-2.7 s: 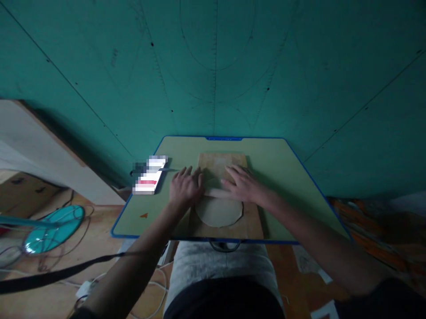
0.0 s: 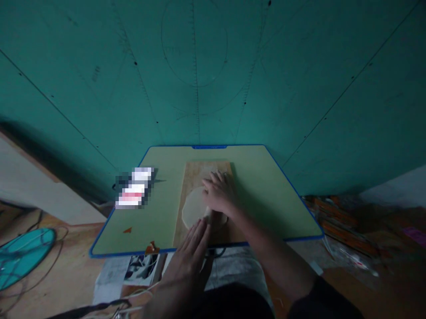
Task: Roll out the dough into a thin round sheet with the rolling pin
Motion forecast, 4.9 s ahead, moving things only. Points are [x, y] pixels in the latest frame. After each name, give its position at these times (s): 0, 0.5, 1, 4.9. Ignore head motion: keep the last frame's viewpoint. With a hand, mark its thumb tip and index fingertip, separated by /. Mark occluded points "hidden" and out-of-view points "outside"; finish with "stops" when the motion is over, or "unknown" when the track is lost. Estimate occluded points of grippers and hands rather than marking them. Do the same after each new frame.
wooden rolling pin: [208, 211] [226, 214] [209, 213] [205, 227]
left hand: [202, 255]/[211, 228] [229, 249]/[236, 252] [206, 249]/[224, 229] [190, 266]/[186, 245]
right hand: [200, 189]/[200, 183] [230, 196]/[223, 184] [207, 190]/[201, 183] [215, 198]/[211, 189]

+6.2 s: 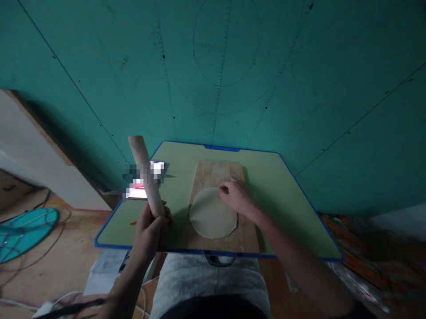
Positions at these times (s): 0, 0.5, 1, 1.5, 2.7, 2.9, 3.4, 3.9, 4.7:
wooden rolling pin: [148, 180] [150, 182] [156, 183] [166, 186] [212, 217] [214, 216] [208, 217] [210, 214] [208, 212]
left hand: [168, 218]/[163, 205] [168, 221]/[163, 206] [171, 222]/[167, 208] [173, 221]/[171, 211] [197, 232]/[204, 217] [198, 230]/[204, 218] [186, 217]/[191, 216] [188, 217]/[195, 219] [194, 225]/[195, 233]
right hand: [220, 190]/[219, 194] [221, 190]/[221, 193] [231, 233]/[226, 200] [226, 239]/[218, 196] [224, 212]/[222, 197] [225, 215]/[223, 199] [224, 213]/[222, 199] [227, 213]/[223, 201] [204, 205]/[202, 192]

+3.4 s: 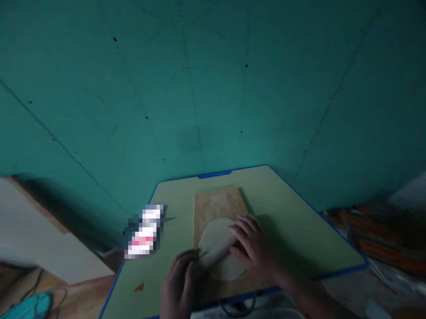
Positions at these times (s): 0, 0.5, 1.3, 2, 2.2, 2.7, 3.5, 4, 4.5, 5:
wooden rolling pin: [216, 253] [217, 250] [215, 249] [209, 246] [219, 259] [199, 228] [219, 247] [209, 224] [220, 239] [204, 217]
left hand: [193, 262]/[198, 258] [195, 262]/[203, 261] [202, 269]/[206, 278] [168, 264]/[178, 261] [163, 262]/[174, 261] [163, 261]/[166, 254] [239, 299]/[249, 273] [249, 301]/[245, 266] [252, 302]/[247, 265] [246, 303]/[247, 266]
right hand: [232, 244]/[226, 229] [235, 243]/[227, 230] [210, 241]/[204, 226] [197, 242]/[195, 233] [214, 263]/[205, 239] [179, 218]/[184, 210] [208, 254]/[206, 245] [178, 225]/[186, 212] [210, 247]/[201, 235] [192, 218]/[193, 207]

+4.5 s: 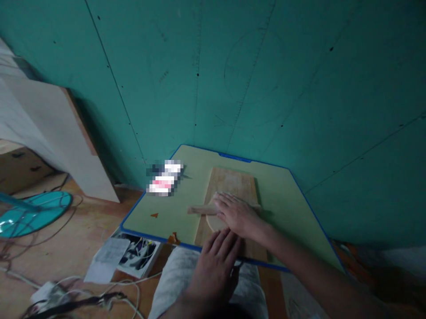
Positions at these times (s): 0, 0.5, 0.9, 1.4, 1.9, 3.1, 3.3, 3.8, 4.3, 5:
wooden rolling pin: [224, 211] [215, 189] [242, 206] [233, 199] [249, 177] [258, 182] [253, 185] [246, 181] stops
left hand: [236, 265]/[242, 239] [230, 263]/[242, 240] [225, 262]/[241, 239] [223, 261]/[241, 242] [218, 265]/[238, 252] [217, 266]/[234, 258] stops
right hand: [214, 213]/[208, 202] [205, 185]/[207, 177] [238, 207]/[233, 200] [223, 195]/[227, 195] [234, 166]/[239, 183] [238, 186]/[243, 203] [234, 189]/[239, 204] [227, 185]/[232, 196] stops

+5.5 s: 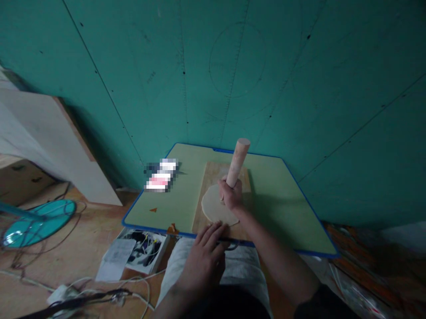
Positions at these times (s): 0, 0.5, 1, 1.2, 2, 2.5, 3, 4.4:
wooden rolling pin: [234, 173] [234, 173] [223, 206] [218, 207] [219, 205] [220, 192] [229, 218] [211, 213]
left hand: [217, 253]/[230, 246] [215, 253]/[231, 244] [200, 209]/[199, 195] [200, 208]/[202, 200] [217, 201]/[212, 186] [221, 183]/[214, 172] [220, 252]/[227, 227] [204, 239]/[216, 222]
right hand: [216, 180]/[224, 192] [220, 177]/[227, 190] [222, 213]/[229, 208] [221, 213]/[224, 206] [222, 202]/[223, 188] [223, 184]/[224, 174] [235, 207]/[231, 193] [201, 192]/[195, 183]

